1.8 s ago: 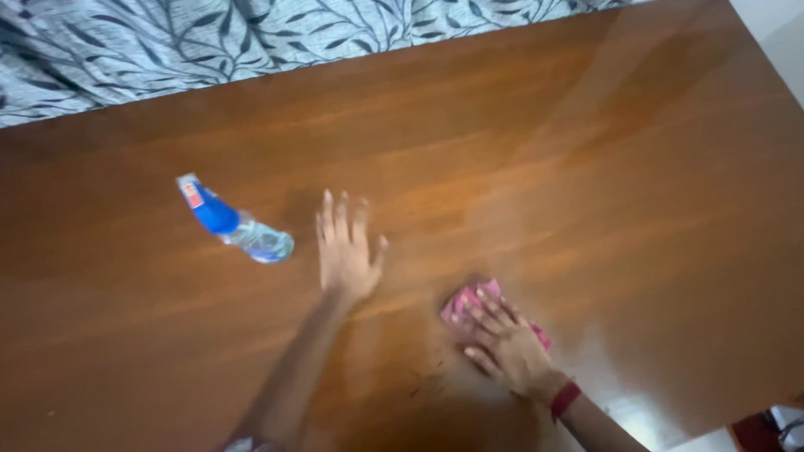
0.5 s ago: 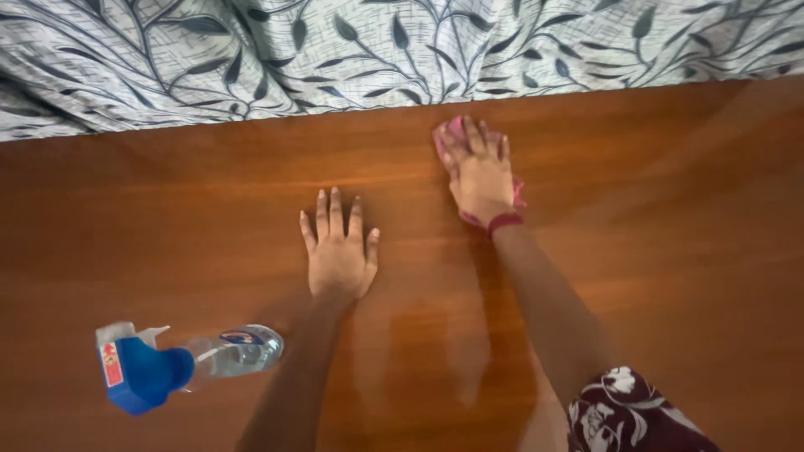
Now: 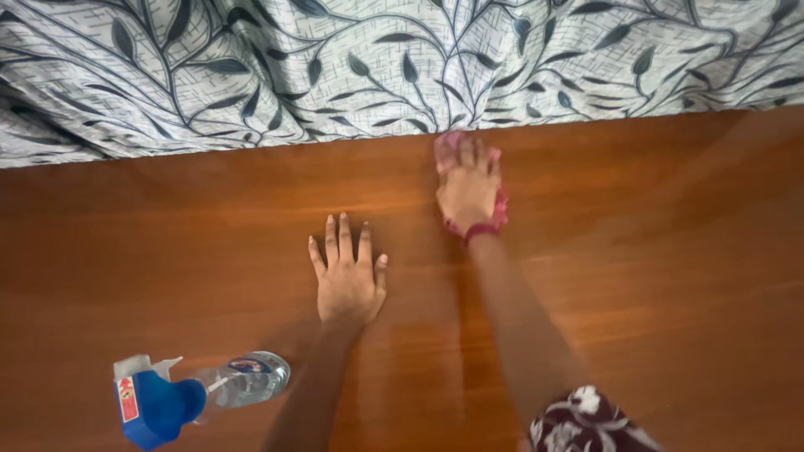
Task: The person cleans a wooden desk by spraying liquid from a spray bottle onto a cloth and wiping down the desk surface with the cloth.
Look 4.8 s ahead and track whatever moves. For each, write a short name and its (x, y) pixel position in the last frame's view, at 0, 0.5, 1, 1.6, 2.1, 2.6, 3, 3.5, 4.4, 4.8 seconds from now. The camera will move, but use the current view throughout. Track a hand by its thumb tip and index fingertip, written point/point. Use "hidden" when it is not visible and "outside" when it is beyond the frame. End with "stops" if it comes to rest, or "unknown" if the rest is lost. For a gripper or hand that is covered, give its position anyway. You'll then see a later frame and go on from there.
pink cleaning cloth: (470, 178) (448, 287) (456, 429) (531, 223) (538, 201) (578, 392) outside (475, 432) (427, 310) (477, 436)
left hand: (384, 257)/(364, 224) (377, 258)/(368, 225) (378, 257)/(370, 225) (380, 257)/(371, 223) (384, 265)/(375, 231) (393, 301)/(381, 263) (388, 331)/(374, 294) (386, 330)/(384, 308) (376, 340)/(368, 310) (386, 307)/(375, 277)
right hand: (448, 178)/(445, 139) (422, 290)/(408, 249) (427, 443)/(419, 401) (518, 231)/(504, 185) (523, 203)/(505, 164) (562, 403)/(545, 356) outside (464, 447)/(423, 412) (412, 325)/(381, 283) (460, 445)/(427, 401)

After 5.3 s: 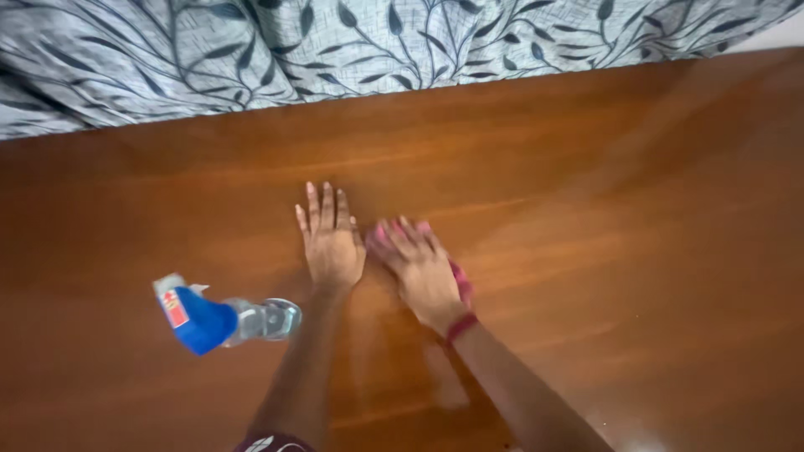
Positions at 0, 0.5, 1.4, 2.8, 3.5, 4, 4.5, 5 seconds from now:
clear spray bottle with blue head: (232, 321) (232, 321) (232, 321) (247, 382) outside outside outside outside
pink cleaning cloth: (418, 260) (391, 159) (417, 254) (543, 323) (564, 428) (543, 441) outside outside
left hand: (351, 218)/(338, 190) (356, 231)/(339, 199) (342, 230)/(327, 189) (295, 341)/(224, 304) (402, 413)/(395, 399) outside/(455, 438) outside outside
right hand: (397, 269)/(371, 236) (380, 169)/(349, 141) (438, 251)/(414, 226) (528, 316)/(510, 281) (564, 426)/(546, 388) (561, 445)/(533, 414) outside/(677, 425) outside

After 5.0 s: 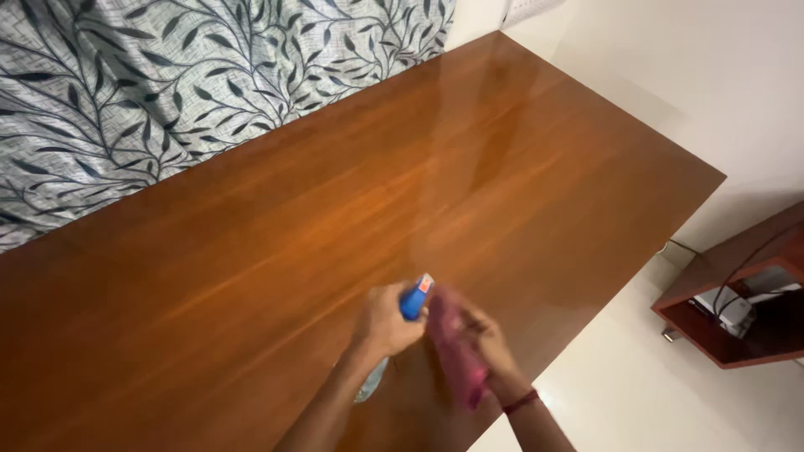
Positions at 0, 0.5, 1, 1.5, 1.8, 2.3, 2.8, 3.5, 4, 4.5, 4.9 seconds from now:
clear spray bottle with blue head: (392, 335) (402, 352) (402, 349) (357, 305) (335, 293) (319, 289) stops
pink cleaning cloth: (456, 348) (480, 320) (468, 313) (519, 297) (521, 284) (506, 287) (489, 343) (562, 260) (465, 299) (501, 336) (534, 265)
left hand: (421, 305)/(416, 284) (439, 335)/(431, 322) (440, 324)/(426, 322) (385, 288)/(374, 276) (356, 273)/(321, 253) (417, 363)/(403, 312) (444, 284)/(438, 249) (425, 286)/(420, 258) stops
right hand: (456, 325)/(444, 306) (475, 283)/(466, 258) (449, 291)/(456, 258) (502, 270)/(499, 249) (503, 283)/(506, 254) (498, 293)/(487, 266) (487, 358)/(460, 338) (565, 277)/(543, 244) (467, 309)/(437, 280) (508, 346)/(474, 327) (538, 276)/(511, 251)

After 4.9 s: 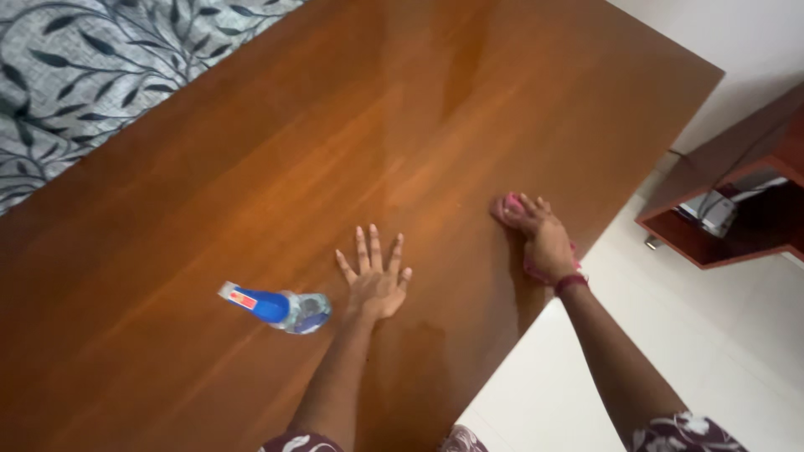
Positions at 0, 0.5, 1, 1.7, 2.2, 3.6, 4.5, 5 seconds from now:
pink cleaning cloth: (530, 231) (413, 230) (435, 313) (515, 269) (464, 182) (511, 263) (418, 297) (451, 356)
left hand: (407, 268)/(398, 234) (403, 263)/(377, 229) (390, 246)/(367, 219) (396, 254)/(384, 228) (397, 258)/(384, 230) (400, 250)/(379, 225) (342, 349)/(336, 345) (307, 286)/(281, 262)
right hand: (533, 244)/(504, 216) (409, 244)/(385, 220) (441, 333)/(392, 311) (516, 278)/(483, 268) (461, 192)/(431, 166) (521, 278)/(492, 259) (420, 313)/(374, 296) (446, 377)/(418, 365)

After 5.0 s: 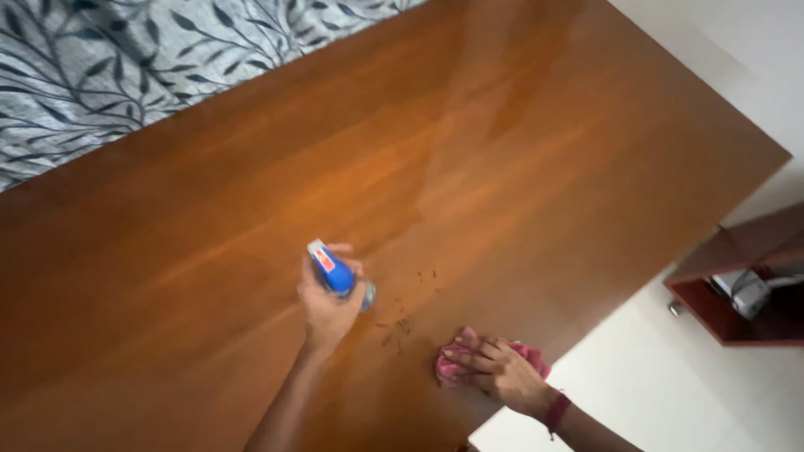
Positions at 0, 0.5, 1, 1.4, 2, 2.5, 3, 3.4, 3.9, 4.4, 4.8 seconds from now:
clear spray bottle with blue head: (343, 280) (291, 300) (216, 316) (250, 307) (349, 284) (356, 297) (367, 317) (388, 345) (361, 339) (331, 339) (275, 299)
pink cleaning cloth: (484, 362) (408, 249) (363, 196) (435, 262) (533, 346) (554, 306) (472, 323) (446, 298) (425, 276) (400, 264) (395, 249)
left hand: (362, 273)/(342, 248) (314, 277)/(303, 267) (251, 291)/(238, 287) (282, 280)/(270, 276) (367, 259)/(358, 248) (373, 264)/(366, 257) (392, 285)/(383, 278) (424, 313)/(414, 313) (395, 301)/(378, 307) (367, 293)/(350, 297) (300, 262)/(288, 262)
right hand: (476, 381)/(450, 365) (404, 264)/(373, 250) (366, 206)/(334, 195) (434, 271)/(407, 245) (532, 358)/(504, 324) (552, 311)/(549, 273) (475, 313)/(470, 281) (461, 277)/(442, 268) (441, 268)/(422, 246) (415, 254)/(396, 224) (390, 235)/(385, 200)

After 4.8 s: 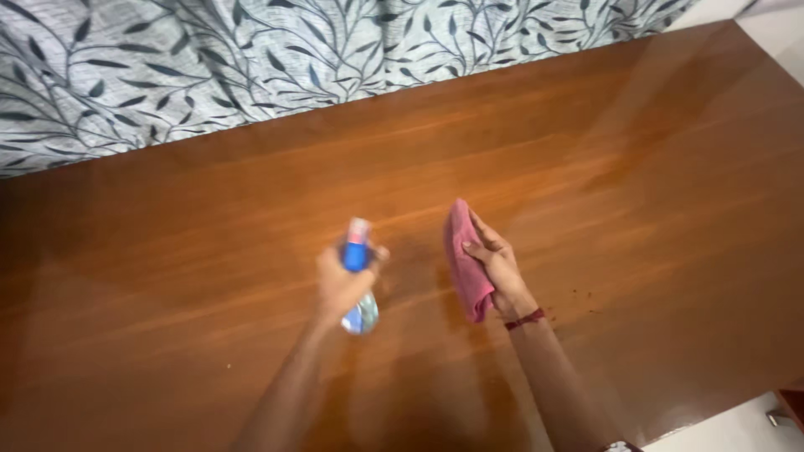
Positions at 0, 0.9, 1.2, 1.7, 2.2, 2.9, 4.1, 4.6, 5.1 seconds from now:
clear spray bottle with blue head: (358, 279) (256, 216) stops
pink cleaning cloth: (467, 260) (478, 322) (462, 312) (420, 217) (400, 149) (388, 103) (443, 239) (414, 117) (397, 183)
left hand: (382, 253)/(372, 252) (365, 297)/(309, 274) (380, 230)/(367, 197) (339, 181)/(323, 161) (336, 177)/(322, 156) (340, 181)/(325, 159) (339, 181)/(329, 159) stops
right hand: (466, 245)/(466, 213) (475, 345)/(453, 307) (461, 325)/(440, 289) (419, 226)/(398, 194) (400, 156)/(378, 131) (384, 104)/(364, 84) (448, 247)/(429, 228) (412, 120)/(394, 106) (403, 191)/(382, 185)

